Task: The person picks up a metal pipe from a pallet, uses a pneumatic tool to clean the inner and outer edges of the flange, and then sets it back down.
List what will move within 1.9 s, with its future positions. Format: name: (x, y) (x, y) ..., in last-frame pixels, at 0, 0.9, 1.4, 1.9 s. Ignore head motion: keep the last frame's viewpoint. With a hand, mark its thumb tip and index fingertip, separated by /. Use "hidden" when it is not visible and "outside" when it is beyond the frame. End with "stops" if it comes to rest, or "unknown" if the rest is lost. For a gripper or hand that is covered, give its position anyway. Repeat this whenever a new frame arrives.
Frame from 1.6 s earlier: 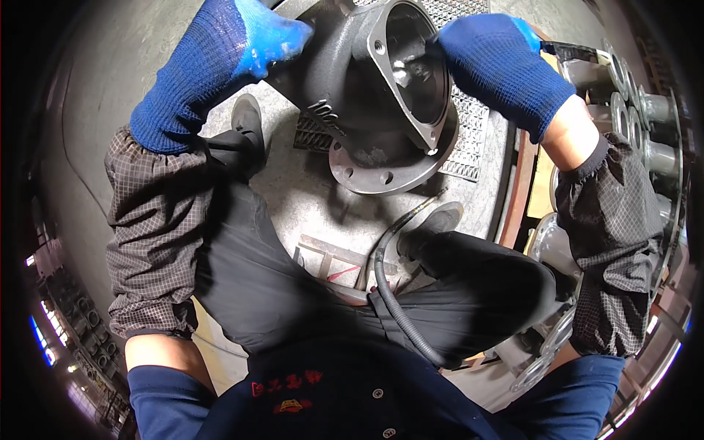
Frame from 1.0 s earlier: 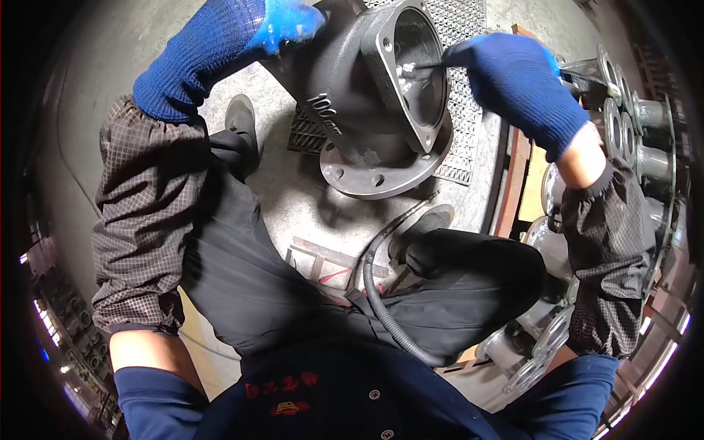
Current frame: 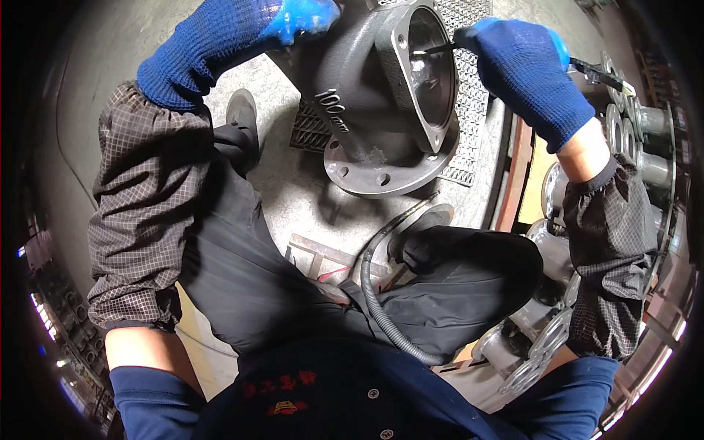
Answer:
thin metal scraper with black handle: (528, 53) (531, 102) (533, 76) (537, 63)
right hand: (486, 44)/(469, 39) (500, 96)/(490, 93) (487, 70)/(490, 69) (493, 58)/(483, 59)

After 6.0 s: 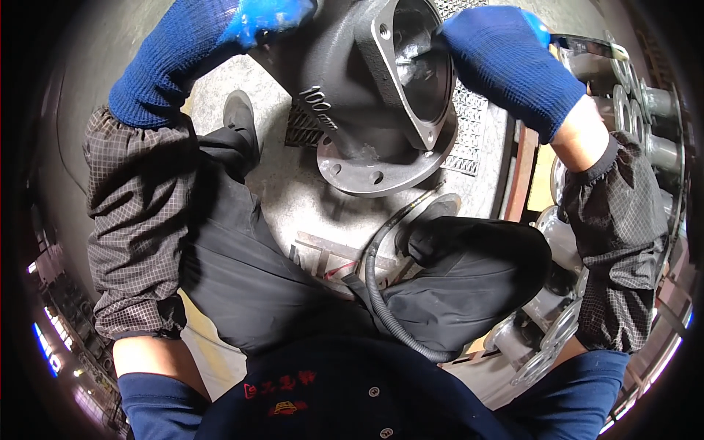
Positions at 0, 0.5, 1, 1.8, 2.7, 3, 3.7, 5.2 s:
gray flanged metal pipe fitting: hidden hidden (342, 82) (350, 80) (363, 81) (328, 73) (291, 79) (409, 121)
thin metal scraper with black handle: (519, 40) (523, 49) (517, 40) (518, 49) (518, 61) (508, 145) (429, 120) (525, 127)
right hand: (464, 39)/(452, 33) (482, 40)/(469, 42) (468, 30)/(447, 26) (461, 48)/(462, 45) (527, 52)/(497, 37) (522, 113)/(495, 84) (444, 121)/(421, 100) (502, 109)/(501, 106)

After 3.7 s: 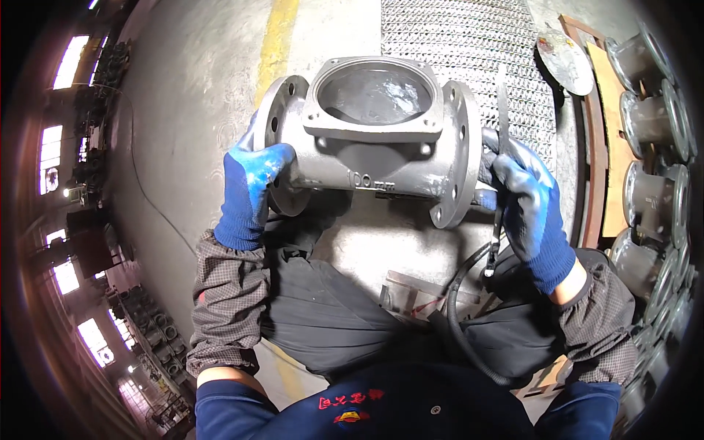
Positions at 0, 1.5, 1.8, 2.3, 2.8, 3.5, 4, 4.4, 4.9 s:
gray flanged metal pipe fitting: (372, 145) (483, 175) (476, 170) (477, 180) (479, 177) (505, 192) (498, 206) (501, 196) (499, 194)
thin metal scraper with black handle: (502, 170) (589, 163) (591, 159) (586, 161) (592, 172) (618, 207) (637, 238) (482, 202) (631, 186)
pneumatic grinder with hose: (487, 246) (487, 246) (487, 246) (487, 246) (487, 246) (486, 238) (623, 193) (481, 147) (591, 174)
left hand: (289, 152)/(287, 114) (402, 135)/(393, 118) (458, 113)/(461, 72) (549, 145)/(520, 130) (478, 158)/(477, 117) (505, 182)/(501, 172) (506, 130)/(519, 161) (509, 139)/(512, 150) (512, 162)/(502, 149)
right hand: (514, 172)/(492, 149) (566, 150)/(566, 143) (567, 152)/(567, 144) (558, 166)/(558, 147) (568, 174)/(573, 160) (475, 241)/(483, 237) (610, 219)/(597, 188) (462, 215)/(483, 194) (604, 184)/(574, 163)

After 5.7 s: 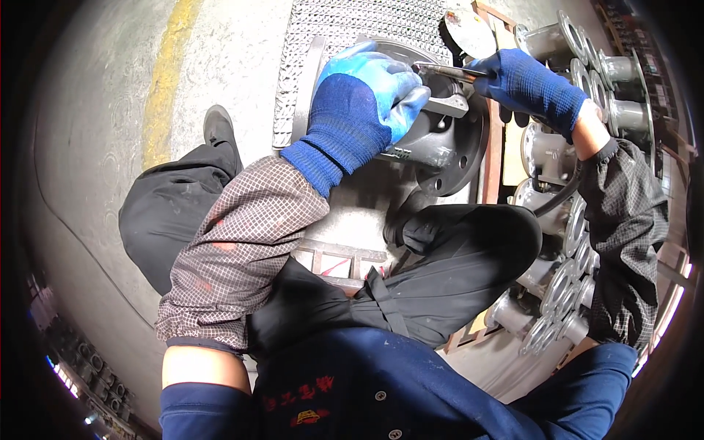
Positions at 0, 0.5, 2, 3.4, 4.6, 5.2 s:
gray flanged metal pipe fitting: (405, 130) (405, 126) (398, 117) (408, 120) (406, 115) (417, 124)
thin metal scraper with black handle: (480, 75) (477, 74) (434, 40) hidden hidden (353, 129)
pneumatic grinder with hose: (464, 74) (462, 73) (427, 53) (421, 53) (453, 45) (311, 119)
left hand: (420, 90)/(415, 84) (419, 87)/(414, 81) (300, 98)/(300, 88) (312, 89)/(329, 48) (313, 95)/(340, 74) (321, 54)/(339, 38)
right hand: (480, 85)/(467, 74) (475, 84)/(466, 72) (454, 56)/(442, 56) (445, 58)/(460, 66) (470, 40)/(478, 47) (324, 140)/(287, 148)

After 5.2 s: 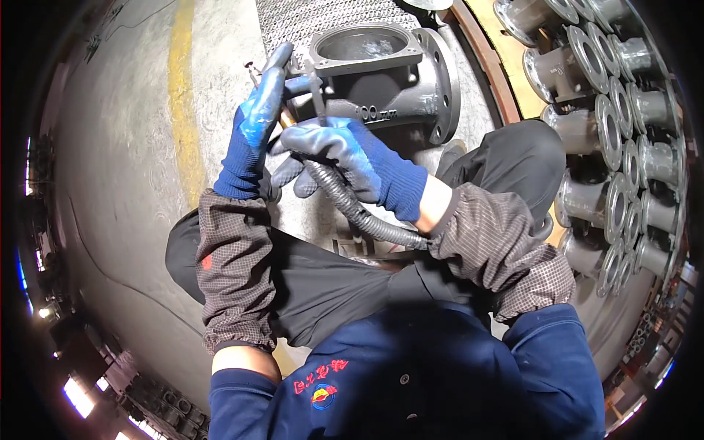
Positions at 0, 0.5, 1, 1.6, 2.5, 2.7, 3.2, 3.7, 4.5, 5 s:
gray flanged metal pipe fitting: (372, 88) (372, 88) (365, 80) (367, 79) (364, 85) (364, 83) (364, 78) stops
thin metal scraper with black handle: (320, 110) (321, 127) (517, 83) (455, 17) (413, 9) (411, 6) outside outside outside outside
pneumatic grinder with hose: (286, 117) (306, 105) (440, 170) stops
left hand: (274, 68)/(291, 50) (287, 71)/(291, 53) (295, 103)/(280, 89) (288, 108)/(296, 112) (303, 110)/(279, 95) (300, 109)/(277, 94) (299, 105)/(287, 88) (293, 108)/(282, 92) (300, 103)/(282, 82) (299, 103)/(284, 87)
right hand: (297, 126)/(277, 146) (323, 128)/(334, 123) (497, 69)/(500, 84) (466, 31)/(450, 12) (398, 29)/(378, 31) (397, 30)/(378, 33) (386, 21)/(382, 19) (383, 22)/(378, 21) (396, 9)/(383, 11) (396, 10)/(385, 13)

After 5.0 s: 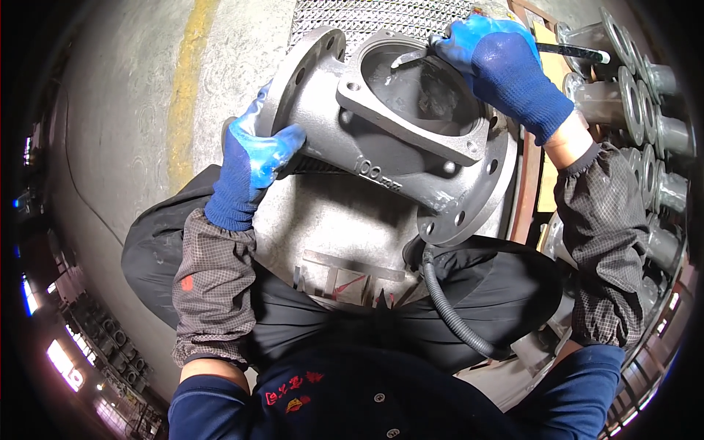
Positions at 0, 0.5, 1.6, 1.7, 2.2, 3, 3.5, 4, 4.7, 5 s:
gray flanged metal pipe fitting: (391, 136) (391, 134) (391, 137) (388, 138) (388, 138) (361, 133) (365, 116) (371, 109) (323, 142) (331, 130)
thin metal scraper with black handle: (500, 48) (503, 38) (474, 72) (521, 78) (520, 48) (474, 111) (497, 97) (516, 86) (418, 193) (414, 182)
left hand: (299, 129)/(292, 96) (299, 130)/(283, 94) (306, 131)/(291, 90) (305, 133)/(289, 89) (307, 136)/(286, 97) (348, 84)/(351, 44) outside (252, 70)/(294, 74) (153, 92)/(216, 59) (161, 136)/(227, 22)
right hand: (467, 53)/(452, 52) (464, 33)/(450, 34) (402, 55)/(422, 16) (414, 69)/(424, 20) (502, 41)/(505, 34) (466, 134)/(485, 113) (477, 80)/(474, 81) (501, 83)/(485, 86) (431, 116)/(431, 100) (434, 108)/(448, 82)

